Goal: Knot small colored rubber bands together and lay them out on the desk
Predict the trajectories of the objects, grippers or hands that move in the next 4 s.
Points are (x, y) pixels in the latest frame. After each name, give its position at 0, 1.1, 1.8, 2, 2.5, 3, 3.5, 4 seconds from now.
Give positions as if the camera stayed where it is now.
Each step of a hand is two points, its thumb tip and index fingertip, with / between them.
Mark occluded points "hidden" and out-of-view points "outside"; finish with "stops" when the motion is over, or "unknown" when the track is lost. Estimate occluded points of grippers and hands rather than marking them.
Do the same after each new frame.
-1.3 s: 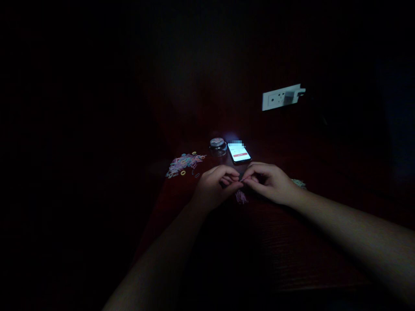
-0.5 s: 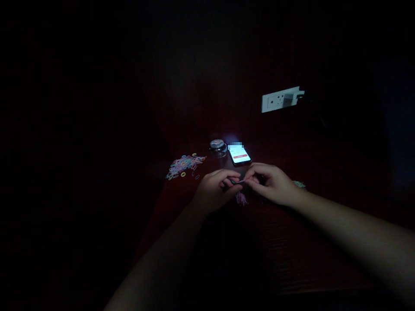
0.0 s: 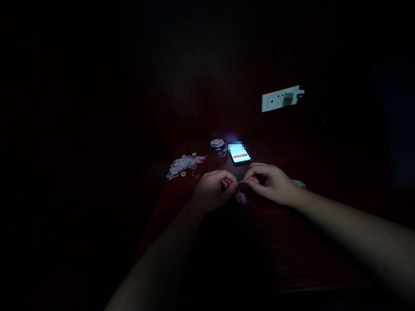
left hand: (236, 183)/(235, 184) (194, 177)/(196, 170) (197, 179)/(199, 173) (196, 178)/(199, 174) (199, 176)/(201, 169) (234, 183)/(230, 182) (236, 182)/(233, 182) (238, 189)/(238, 180)
right hand: (246, 183)/(246, 184) (249, 174)/(250, 177) (250, 174)/(251, 177) (250, 174)/(251, 177) (248, 177)/(250, 179) (244, 186)/(240, 182) (243, 185)/(243, 187) (243, 185)/(245, 188)

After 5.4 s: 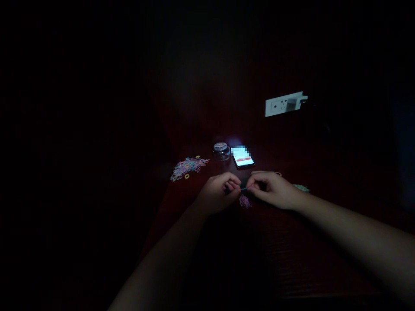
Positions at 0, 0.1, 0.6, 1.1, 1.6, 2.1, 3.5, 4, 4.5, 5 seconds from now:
blue rubber band: (244, 189) (244, 190) (244, 191) (224, 193) (223, 198) hidden hidden hidden hidden hidden
left hand: (239, 190)/(241, 186) (241, 192)/(242, 186) (239, 193)/(241, 193) (222, 193)/(224, 192) (220, 197)/(225, 193) (219, 197)/(226, 189) (224, 208)/(230, 201) (192, 178)/(196, 172) (203, 184)/(204, 181) (211, 182)/(213, 184)

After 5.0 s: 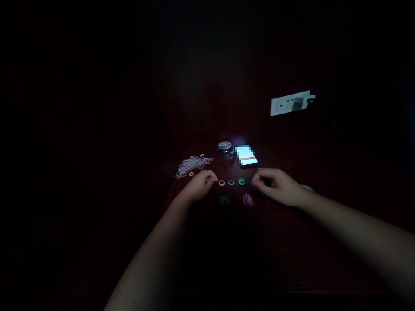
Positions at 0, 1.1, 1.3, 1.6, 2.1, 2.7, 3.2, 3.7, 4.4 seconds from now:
small yellow ring: (191, 175) (191, 175) (191, 175) (192, 175) (217, 173) (251, 183) stops
left hand: (215, 179)/(217, 182) (208, 181)/(215, 178) (189, 177)/(190, 169) (194, 179)/(194, 177) (215, 172)/(216, 174) (250, 189)/(250, 187) (249, 189)/(253, 185) (249, 192)/(253, 187) (245, 185)/(248, 185)
right hand: (254, 185)/(255, 188) (253, 184)/(255, 187) (253, 184)/(254, 186) (256, 180)/(258, 183) (256, 175)/(253, 174) (249, 185)/(253, 189) (250, 185)/(256, 190) (250, 186)/(253, 190) (250, 188)/(250, 186)

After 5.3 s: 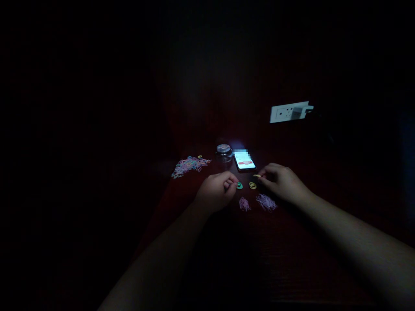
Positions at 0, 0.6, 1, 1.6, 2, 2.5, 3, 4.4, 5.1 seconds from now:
small yellow ring: (257, 176) (253, 183) stops
right hand: (259, 178)/(260, 179) (255, 181)/(254, 183) (255, 183)/(252, 182) (254, 187)/(250, 184) (254, 185)/(253, 186) (255, 184)/(255, 186) (256, 186)/(254, 187) (256, 183)/(255, 186) (257, 183)/(256, 186)

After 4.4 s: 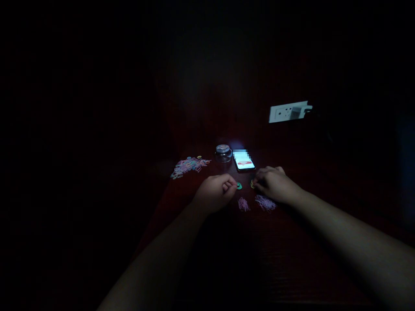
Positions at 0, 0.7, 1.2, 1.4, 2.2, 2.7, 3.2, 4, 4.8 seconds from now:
left hand: (235, 187)/(236, 189) (235, 187)/(236, 190) (236, 187)/(236, 189) (235, 187)/(236, 190) (235, 187)/(236, 189) (234, 187)/(235, 189) (232, 186)/(233, 188) (197, 179)/(193, 172) (198, 184)/(189, 177)
right hand: (255, 183)/(254, 186) (256, 183)/(255, 186) (254, 185)/(255, 188) (254, 184)/(255, 188) (255, 183)/(255, 187) (255, 183)/(254, 179) (256, 183)/(252, 182) (262, 179)/(253, 178) (260, 177)/(252, 177)

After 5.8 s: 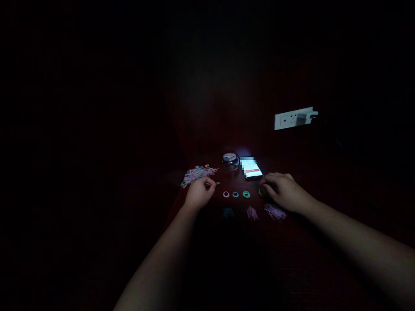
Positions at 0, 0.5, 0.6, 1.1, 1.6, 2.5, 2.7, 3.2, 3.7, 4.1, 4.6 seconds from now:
light green rubber band: (217, 184) (249, 195) (249, 196) (249, 196) (249, 195) (250, 196) (250, 197) (250, 197) (250, 197) (251, 197) (282, 183)
left hand: (214, 185)/(215, 186) (245, 197)/(247, 197) (246, 197)/(247, 197) (245, 197)/(246, 196) (245, 197)/(246, 197) (246, 198)/(246, 199) (245, 198)/(245, 198) (245, 198)/(246, 199) (245, 199)/(246, 198) (246, 199)/(246, 198) (235, 194)/(235, 195)
right hand: (265, 186)/(260, 187) (253, 198)/(251, 198) (253, 197)/(252, 198) (253, 199)/(253, 200) (253, 198)/(251, 198) (256, 196)/(253, 197) (256, 198)/(253, 196) (256, 199)/(254, 201) (256, 199)/(256, 202) (257, 198)/(257, 202) (289, 186)/(291, 187)

